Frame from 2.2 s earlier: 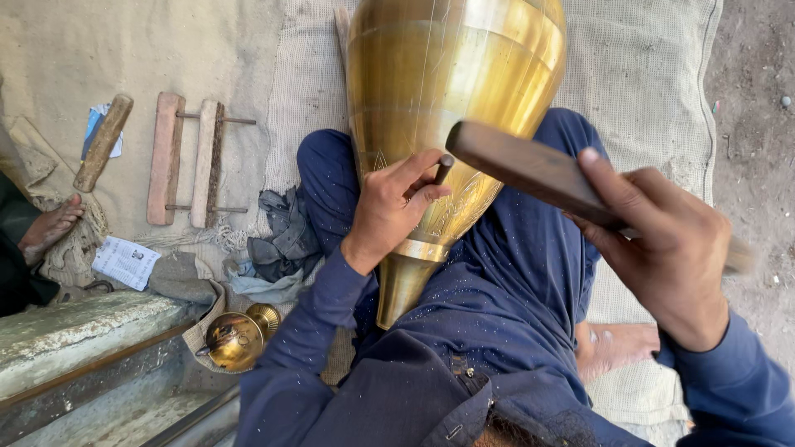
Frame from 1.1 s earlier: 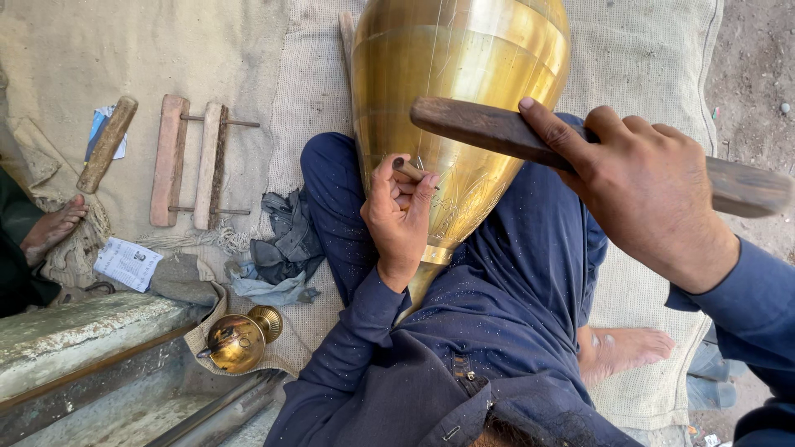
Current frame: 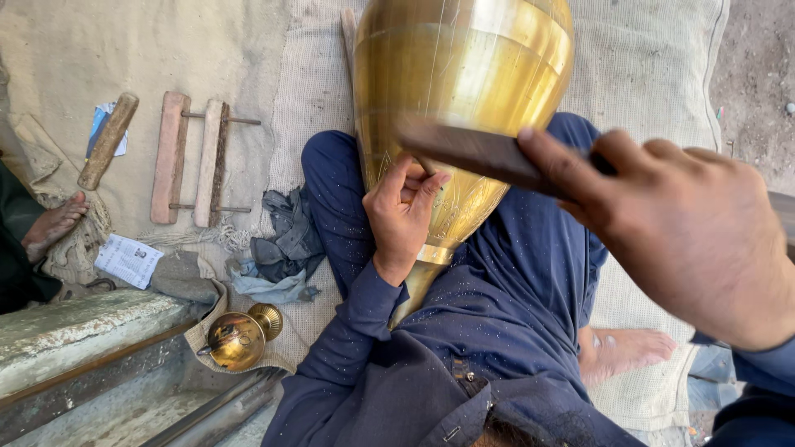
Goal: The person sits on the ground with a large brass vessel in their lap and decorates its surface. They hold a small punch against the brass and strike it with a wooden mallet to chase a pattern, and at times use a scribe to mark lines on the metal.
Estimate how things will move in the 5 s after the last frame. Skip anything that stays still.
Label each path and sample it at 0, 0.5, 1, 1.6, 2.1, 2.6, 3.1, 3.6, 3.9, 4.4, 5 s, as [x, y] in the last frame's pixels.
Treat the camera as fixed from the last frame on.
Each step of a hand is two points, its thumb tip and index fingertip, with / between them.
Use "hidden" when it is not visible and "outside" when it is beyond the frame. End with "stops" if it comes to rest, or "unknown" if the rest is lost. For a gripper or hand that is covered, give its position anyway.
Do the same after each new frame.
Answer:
dark flat wooden mallet: [596, 178] [602, 189] [604, 200] [597, 221] [581, 204] [615, 193] [586, 171] [568, 170] [565, 206] [636, 228] [597, 213]
small metal punch: [426, 168] [442, 166] [450, 171] [459, 174] [477, 169] [475, 168] [439, 160] [421, 154] [490, 175] [500, 183] [491, 174]
left hand: [444, 175]/[423, 153] [453, 179]/[439, 135] [461, 186]/[453, 140] [459, 190]/[464, 151] [467, 186]/[495, 146] [467, 190]/[487, 149] [452, 178]/[439, 138] [439, 170]/[418, 133] [479, 195]/[506, 156] [484, 197]/[521, 170] [478, 195]/[505, 159]
right hand: [570, 212]/[540, 143] [573, 223]/[564, 151] [574, 230]/[583, 159] [583, 262]/[589, 190] [551, 233]/[608, 179] [564, 222]/[594, 195] [588, 211]/[593, 129] [562, 206]/[579, 131] [543, 227]/[587, 174] [584, 241]/[631, 225] [564, 251]/[611, 200]

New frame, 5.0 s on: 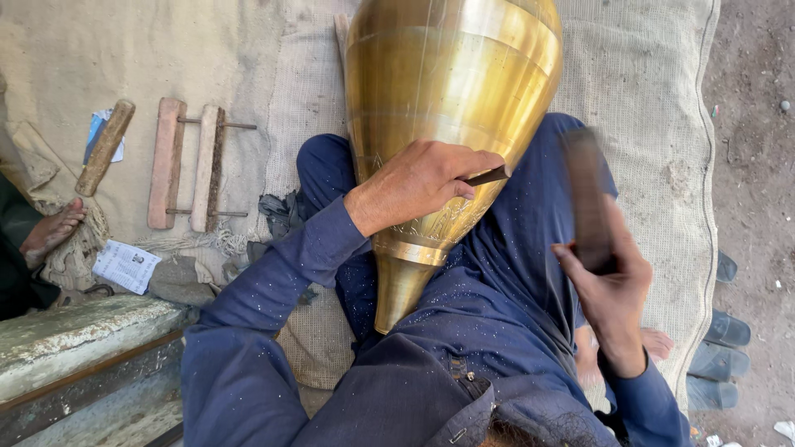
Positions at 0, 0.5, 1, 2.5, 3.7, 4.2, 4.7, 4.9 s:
dark flat wooden mallet: [591, 214] [628, 200] [603, 197] [595, 200] [570, 232] [611, 209] [582, 200] [590, 194]
small metal punch: [484, 176] [477, 173] [467, 173] [443, 178] [475, 152] [485, 168] [479, 160] [474, 159]
left hand: [473, 197]/[499, 160] [471, 194]/[490, 153] [465, 192]/[473, 154] [459, 185]/[442, 144] [474, 176]/[490, 135] [478, 186]/[504, 146] [475, 184]/[490, 140] [470, 179]/[482, 137]
right hand: [560, 252]/[605, 201] [579, 230]/[612, 202] [582, 239]/[624, 170] [577, 230]/[577, 160] [543, 268]/[590, 216] [566, 233]/[624, 188] [564, 237]/[595, 179] [574, 234]/[604, 168]

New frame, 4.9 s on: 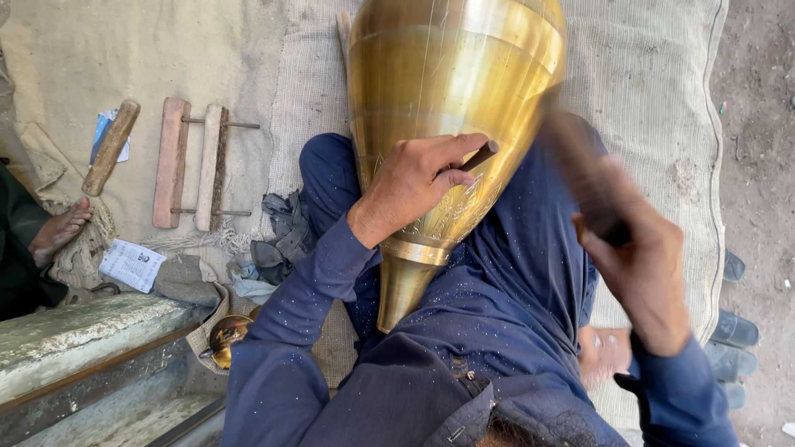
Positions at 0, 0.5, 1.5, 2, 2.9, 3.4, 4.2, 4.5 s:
dark flat wooden mallet: [594, 192] [596, 207] [592, 191] [571, 178] [595, 177] [588, 174] [549, 207] [591, 212]
small metal punch: [477, 158] [466, 163] [461, 167] [416, 163] [437, 158] [450, 155] [473, 164] [481, 169]
left hand: [473, 178]/[485, 135] [468, 180]/[472, 137] [464, 185]/[466, 145] [437, 169]/[413, 142] [452, 169]/[434, 132] [460, 179]/[449, 135] [466, 183]/[487, 142] [473, 183]/[501, 146]
right hand: [578, 233]/[608, 166] [577, 237]/[583, 168] [577, 232]/[607, 152] [557, 202]/[565, 134] [563, 197]/[547, 136] [567, 209]/[577, 128] [534, 236]/[568, 175] [561, 238]/[618, 187]

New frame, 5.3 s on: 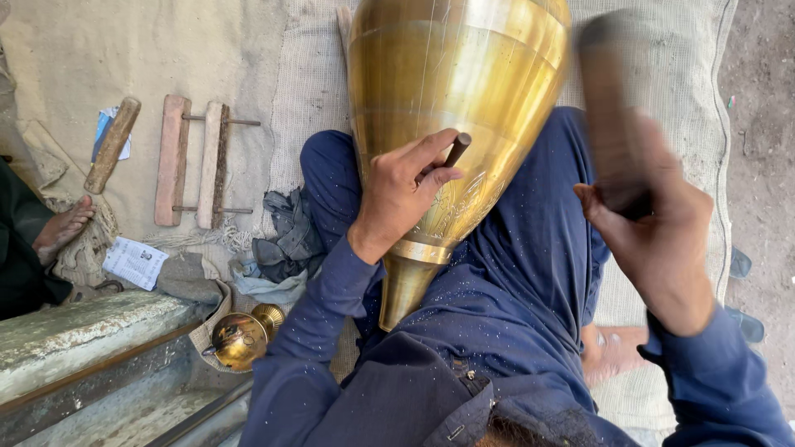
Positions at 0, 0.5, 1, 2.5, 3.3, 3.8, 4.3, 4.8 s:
dark flat wooden mallet: [619, 137] [600, 184] [607, 173] [618, 205] [598, 202] [623, 180] [584, 161] [591, 172]
small metal punch: [455, 153] [433, 159] [422, 168] [489, 168] [493, 166] [483, 152] [446, 148] [425, 157]
left hand: [461, 172]/[457, 130] [447, 171]/[427, 140] [442, 175]/[418, 150] [478, 190]/[499, 153] [480, 180]/[511, 149] [477, 174]/[498, 132] [456, 165]/[442, 129] [442, 165]/[416, 140]
right hand: [579, 192]/[635, 117] [565, 203]/[548, 134] [567, 181]/[549, 124] [574, 242]/[630, 178] [566, 235]/[621, 186] [574, 212]/[609, 175] [573, 207]/[593, 117] [556, 196]/[534, 127]

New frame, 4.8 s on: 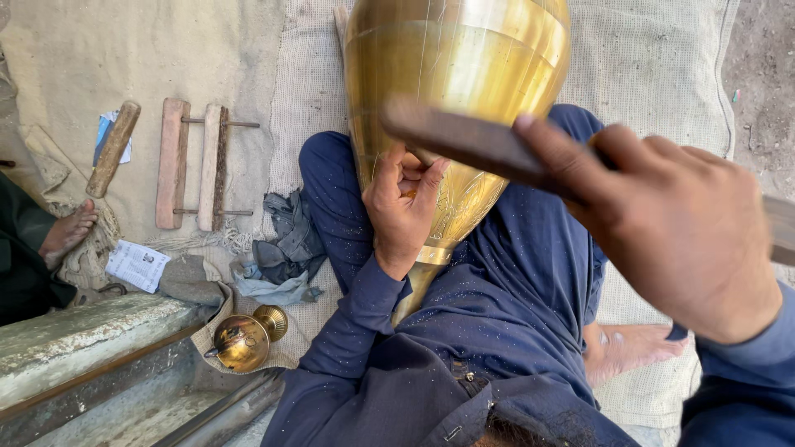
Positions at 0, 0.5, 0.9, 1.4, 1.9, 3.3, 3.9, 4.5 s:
dark flat wooden mallet: [590, 171] [600, 169] [601, 197] [562, 204] [581, 191] [587, 212] [559, 215] [576, 240]
small metal punch: [424, 158] [443, 147] [464, 150] [435, 178] [444, 180] [443, 184] hidden hidden
left hand: [441, 165]/[414, 140] [455, 164]/[438, 128] [465, 170]/[467, 128] [446, 196]/[440, 160] [451, 195]/[446, 160] [455, 195]/[444, 172] [432, 202]/[417, 186] [427, 220]/[419, 210]
right hand: [555, 196]/[532, 127] [578, 192]/[563, 123] [581, 232]/[587, 153] [543, 247]/[576, 195] [572, 221]/[599, 148] [581, 240]/[573, 161] [579, 254]/[551, 191] [586, 242]/[519, 213]

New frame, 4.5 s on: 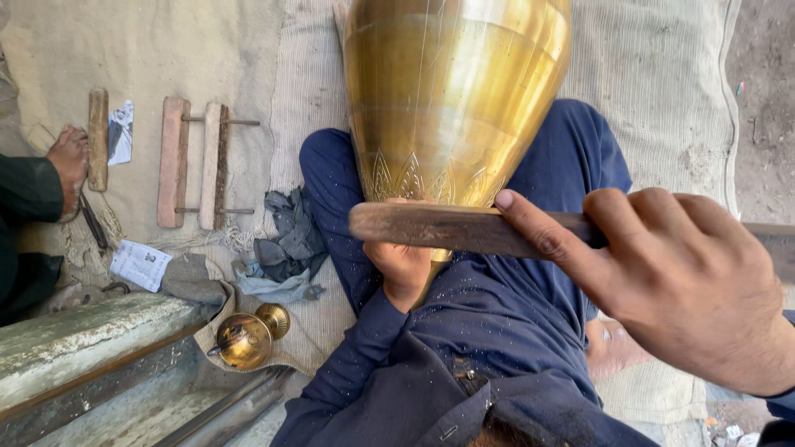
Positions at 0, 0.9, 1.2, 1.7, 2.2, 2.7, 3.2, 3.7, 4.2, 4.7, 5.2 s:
dark flat wooden mallet: [578, 236] [573, 216] [589, 214] [578, 245] [590, 224] [602, 203] [607, 211] [614, 189] [575, 219] [571, 241] [587, 254]
small metal punch: hidden hidden [458, 189] [490, 207] [453, 180] [453, 180] [437, 176] [455, 183] [465, 185] [473, 195] [479, 216]
left hand: [428, 217]/[420, 207] [440, 200]/[433, 183] [463, 205]/[464, 169] [475, 218]/[503, 196] [460, 196]/[461, 161] [462, 196]/[459, 154] [449, 191]/[439, 158] [457, 198]/[462, 161] [463, 202]/[477, 162] [462, 214]/[487, 176] [466, 217]/[503, 210]
right hand: [589, 238]/[520, 209] [593, 250]/[571, 176] [585, 252]/[617, 174] [571, 278]/[597, 240] [580, 249]/[617, 197] [585, 239]/[578, 165] [587, 236]/[590, 166] [568, 239]/[603, 172] [566, 254]/[608, 187] [565, 277]/[596, 221] [562, 277]/[600, 239]

